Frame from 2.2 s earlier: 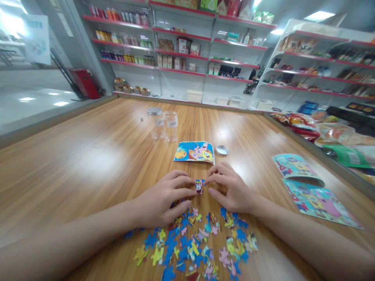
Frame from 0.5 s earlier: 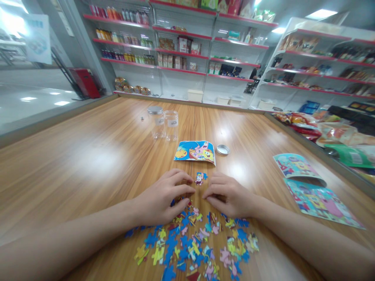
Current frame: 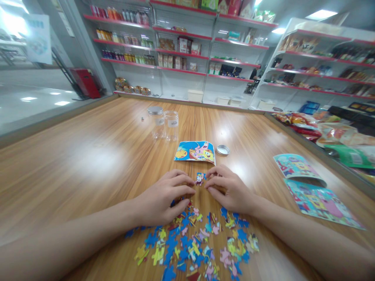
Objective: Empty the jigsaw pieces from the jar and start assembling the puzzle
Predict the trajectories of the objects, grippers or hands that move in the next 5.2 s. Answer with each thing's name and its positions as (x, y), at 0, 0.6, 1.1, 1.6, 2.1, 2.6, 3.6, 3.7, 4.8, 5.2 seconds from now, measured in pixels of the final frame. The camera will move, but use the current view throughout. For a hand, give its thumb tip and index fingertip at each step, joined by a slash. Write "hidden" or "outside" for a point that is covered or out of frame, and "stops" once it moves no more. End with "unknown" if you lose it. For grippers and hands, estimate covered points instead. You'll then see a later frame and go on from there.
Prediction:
right hand: (211, 188)/(206, 189) (212, 185)/(205, 184) (215, 206)/(200, 213) (215, 208)/(201, 215) (216, 207)/(202, 213) (215, 206)/(201, 211) (217, 213)/(202, 211) (216, 214)/(202, 210) (211, 232)/(199, 208) (214, 236)/(198, 207)

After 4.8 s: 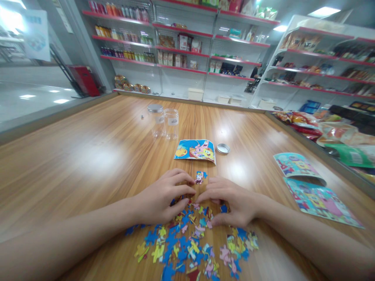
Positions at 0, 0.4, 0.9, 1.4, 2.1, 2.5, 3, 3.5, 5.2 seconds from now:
left hand: (188, 200)/(199, 197) (188, 200)/(198, 197) (188, 200)/(198, 197) (188, 200)/(198, 196) (177, 163)/(180, 166) (179, 175)/(183, 173) (181, 180)/(186, 182) (184, 195)/(195, 197) (190, 256)/(214, 250)
right hand: (211, 229)/(199, 206) (214, 233)/(198, 206) (211, 230)/(199, 211) (212, 232)/(199, 220) (212, 221)/(198, 211) (211, 220)/(197, 210) (211, 219)/(198, 211) (211, 216)/(199, 211) (211, 215)/(200, 211)

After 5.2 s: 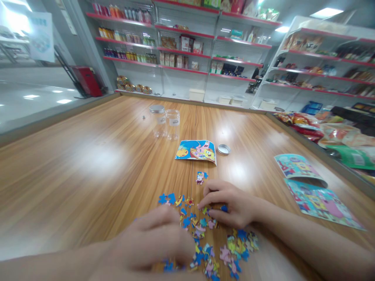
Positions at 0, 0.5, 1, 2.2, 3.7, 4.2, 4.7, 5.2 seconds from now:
pink puzzle piece: (225, 254) (227, 256) (214, 237) (213, 237) (208, 184) stops
left hand: (192, 253)/(215, 247) (188, 203)/(202, 187) (189, 205)/(201, 190) (190, 207)/(202, 191) (191, 208)/(203, 191) stops
right hand: (212, 215)/(201, 211) (224, 255)/(226, 237) (215, 245)/(222, 240) (219, 244)/(217, 239) (209, 186)/(214, 185) (214, 186)/(212, 181) (213, 186)/(213, 185) (212, 186)/(212, 185)

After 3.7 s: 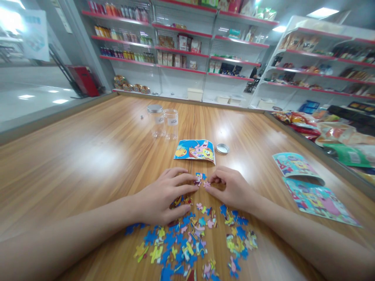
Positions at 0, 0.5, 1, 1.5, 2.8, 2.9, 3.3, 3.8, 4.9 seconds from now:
pink puzzle piece: (206, 184) (208, 183) (207, 185) (207, 185) (205, 190) (205, 190) (206, 192) stops
left hand: (189, 208)/(201, 191) (189, 209)/(201, 191) (189, 208)/(201, 190) (188, 207)/(200, 188) (188, 202)/(200, 186) (188, 202)/(199, 186) (188, 201)/(199, 186) (188, 201)/(199, 187) (185, 214)/(201, 209)
right hand: (208, 186)/(212, 185) (212, 185)/(210, 180) (212, 185)/(211, 185) (211, 186)/(210, 185) (207, 193)/(211, 192) (208, 192)/(207, 190) (206, 195)/(210, 193) (205, 197)/(215, 194) (212, 212)/(213, 212)

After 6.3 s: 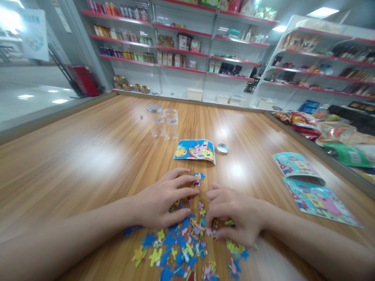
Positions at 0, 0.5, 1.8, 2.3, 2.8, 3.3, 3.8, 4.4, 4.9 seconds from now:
pink patterned puzzle piece: hidden hidden hidden (198, 229) (200, 216) (202, 196) stops
right hand: (218, 238)/(212, 235) (218, 238)/(214, 232) (204, 240)/(199, 225) (202, 234)/(200, 228) (204, 219)/(210, 221) (207, 199)/(210, 202) (206, 200)/(207, 202) (204, 205)/(202, 203) (224, 168)/(220, 174)

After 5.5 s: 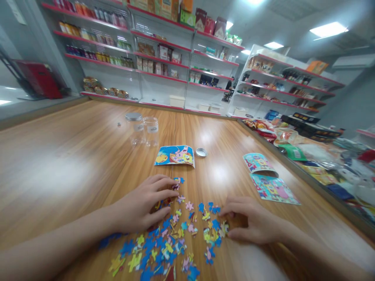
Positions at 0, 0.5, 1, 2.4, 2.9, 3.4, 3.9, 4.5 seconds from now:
yellow and white puzzle piece: (224, 229) (221, 224) (232, 237) (231, 238) (231, 238) hidden hidden hidden
left hand: (168, 209)/(180, 198) (167, 208)/(180, 197) (167, 208)/(180, 197) (167, 207)/(180, 198) (168, 209)/(181, 198) (170, 208)/(182, 197) (170, 192)/(181, 192) (166, 181)/(173, 182)
right hand: (232, 240)/(224, 222) (230, 228)/(229, 229) (225, 229)/(220, 224) (224, 228)/(223, 227) (224, 231)/(214, 207) (194, 263)/(185, 213) (168, 256)/(156, 245) (172, 249)/(171, 257)

